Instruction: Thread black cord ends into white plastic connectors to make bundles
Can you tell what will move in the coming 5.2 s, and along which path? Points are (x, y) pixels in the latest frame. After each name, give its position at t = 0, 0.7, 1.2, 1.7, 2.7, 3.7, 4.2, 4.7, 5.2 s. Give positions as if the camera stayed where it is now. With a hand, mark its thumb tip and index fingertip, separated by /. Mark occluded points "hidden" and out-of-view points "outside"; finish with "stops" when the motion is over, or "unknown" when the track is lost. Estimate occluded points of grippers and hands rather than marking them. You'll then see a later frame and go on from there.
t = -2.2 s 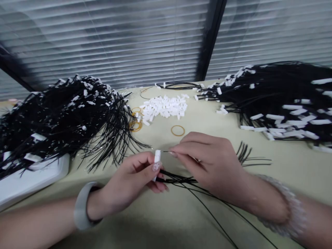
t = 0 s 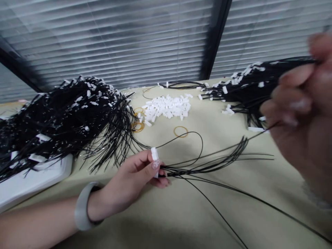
black cord bundle with white connectors: (176, 170) (175, 179) (175, 182) (175, 183) (172, 164) (172, 163) (177, 184) (178, 187) (179, 191)
left hand: (161, 163)/(162, 167) (168, 173)/(166, 181) (169, 174)/(167, 182) (169, 176)/(168, 186) (158, 156)/(158, 161) (158, 154)/(156, 163) (168, 172)/(166, 182) (169, 176)/(167, 187) (168, 176)/(164, 188)

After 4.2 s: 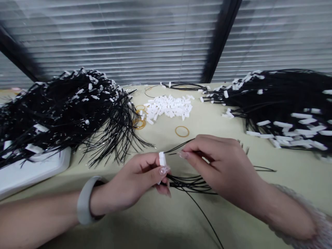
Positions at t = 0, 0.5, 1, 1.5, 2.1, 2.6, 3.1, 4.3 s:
black cord bundle with white connectors: (181, 181) (182, 184) (182, 187) (177, 163) (175, 162) (175, 162) (181, 168) (181, 181)
left hand: (172, 169)/(169, 178) (173, 173)/(169, 183) (172, 173)/(167, 184) (161, 154)/(162, 160) (163, 153)/(162, 159) (162, 153)/(162, 159) (168, 161)/(166, 170) (174, 174)/(171, 186)
right hand: (188, 153)/(184, 159) (186, 156)/(181, 164) (181, 157)/(176, 163) (210, 136)/(201, 125) (196, 166)/(200, 176) (216, 156)/(213, 166) unknown

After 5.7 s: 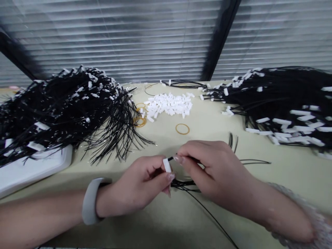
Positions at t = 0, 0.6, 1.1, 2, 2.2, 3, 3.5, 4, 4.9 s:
black cord bundle with white connectors: (182, 183) (181, 163) (178, 153) (181, 170) (182, 175) (182, 184) (182, 191) (178, 165) (184, 169)
left hand: (174, 175)/(172, 189) (165, 154)/(166, 161) (164, 148)/(163, 152) (169, 158)/(168, 167) (169, 162)/(168, 171) (176, 173)/(171, 183) (176, 177)/(169, 187) (165, 152)/(164, 159) (169, 158)/(166, 167)
right hand: (182, 158)/(183, 168) (211, 126)/(228, 138) (195, 151)/(196, 158) (195, 148)/(191, 155) (195, 148)/(191, 157) (186, 158)/(182, 164) (178, 164)/(181, 169) (196, 169)/(182, 180) (276, 79)/(285, 69)

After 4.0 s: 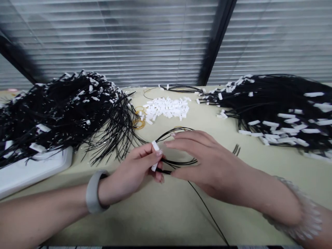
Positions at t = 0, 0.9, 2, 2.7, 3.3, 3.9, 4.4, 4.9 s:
black cord bundle with white connectors: (175, 163) (180, 167) (181, 176) (182, 179) (182, 175) (177, 153) (181, 159) (182, 161)
left hand: (163, 152)/(162, 158) (166, 157)/(164, 165) (172, 168)/(167, 177) (174, 171)/(168, 183) (171, 166)/(167, 177) (157, 150)/(161, 155) (158, 154)/(163, 159) (159, 154)/(163, 159)
right hand: (191, 167)/(179, 178) (258, 86)/(263, 78) (189, 151)/(196, 166) (187, 155)/(195, 168) (186, 147)/(181, 150) (175, 165)/(164, 161) (179, 161)/(175, 168) (179, 164)/(176, 170)

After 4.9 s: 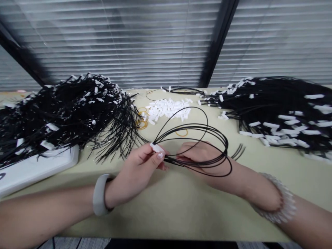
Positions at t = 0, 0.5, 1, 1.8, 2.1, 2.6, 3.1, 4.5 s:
black cord bundle with white connectors: (184, 159) (179, 150) (180, 155) (185, 170) (185, 170) (186, 172) (186, 174) (176, 152)
left hand: (162, 152)/(166, 157) (160, 146)/(163, 151) (165, 150)/(165, 157) (168, 158)/(170, 165) (168, 159)/(170, 165) (172, 160)/(170, 168) (169, 162)/(170, 169) (163, 148)/(164, 155)
right hand: (181, 162)/(178, 168) (200, 131)/(203, 138) (226, 122)/(228, 91) (191, 150)/(187, 156) (194, 150)/(188, 158) (194, 150)/(187, 157) (193, 152)/(186, 159) (184, 163)/(187, 170)

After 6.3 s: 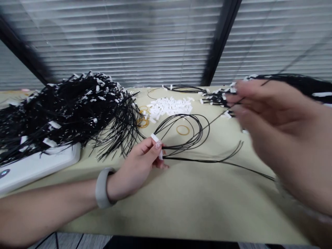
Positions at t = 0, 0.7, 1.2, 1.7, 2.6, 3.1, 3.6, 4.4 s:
black cord bundle with white connectors: (180, 146) (183, 163) (184, 165) (184, 167) (181, 147) (182, 149) (181, 149) (186, 150)
left hand: (163, 143)/(163, 151) (168, 155)/(170, 162) (170, 157)/(172, 164) (171, 161)/(170, 170) (160, 143)/(163, 149) (164, 145)/(164, 151) (165, 146)/(164, 148) (166, 145)/(166, 150)
right hand: (242, 107)/(234, 92) (193, 147)/(190, 156) (192, 148)/(191, 157) (187, 154)/(188, 164) (209, 134)/(212, 142) (178, 161)/(170, 158) (190, 151)/(189, 159) (217, 146)/(207, 140)

